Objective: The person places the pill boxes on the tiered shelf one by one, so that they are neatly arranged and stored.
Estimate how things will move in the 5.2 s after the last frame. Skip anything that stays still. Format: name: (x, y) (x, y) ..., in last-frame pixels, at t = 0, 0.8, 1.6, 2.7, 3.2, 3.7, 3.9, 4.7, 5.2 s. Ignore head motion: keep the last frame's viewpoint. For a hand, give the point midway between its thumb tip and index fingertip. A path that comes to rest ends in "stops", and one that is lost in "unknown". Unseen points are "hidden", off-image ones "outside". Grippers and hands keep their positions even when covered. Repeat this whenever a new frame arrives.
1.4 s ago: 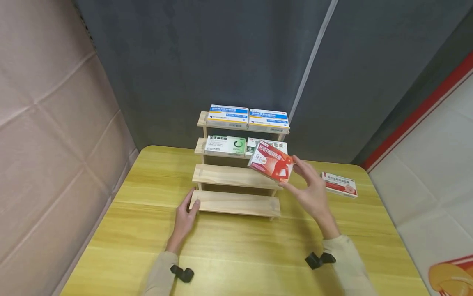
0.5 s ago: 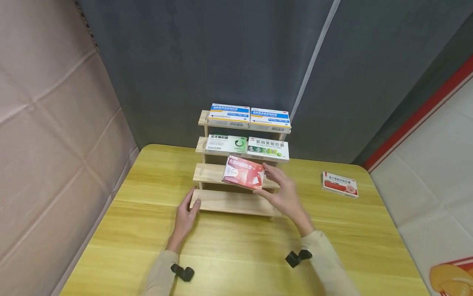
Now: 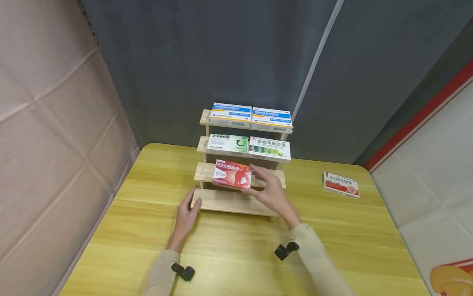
right hand: (246, 178) (236, 175) (246, 178) (276, 181) (303, 175) (323, 173) (328, 173) (340, 177) (341, 181)

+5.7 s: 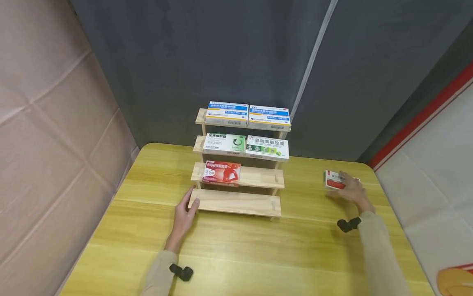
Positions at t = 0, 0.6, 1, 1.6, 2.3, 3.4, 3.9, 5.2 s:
white pill box with red stripe: (342, 182) (339, 183) (339, 183) (339, 184) (344, 180) (349, 167) (349, 160) (323, 161)
right hand: (336, 183) (341, 189) (350, 193) (354, 197) (359, 193) (364, 182) (363, 178) (343, 178)

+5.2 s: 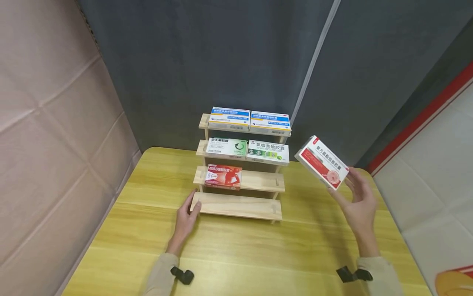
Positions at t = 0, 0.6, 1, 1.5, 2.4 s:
white pill box with red stripe: (323, 163) (304, 169) (290, 177) (276, 183) hidden
right hand: (342, 181) (325, 185) (312, 189) (297, 191) unknown

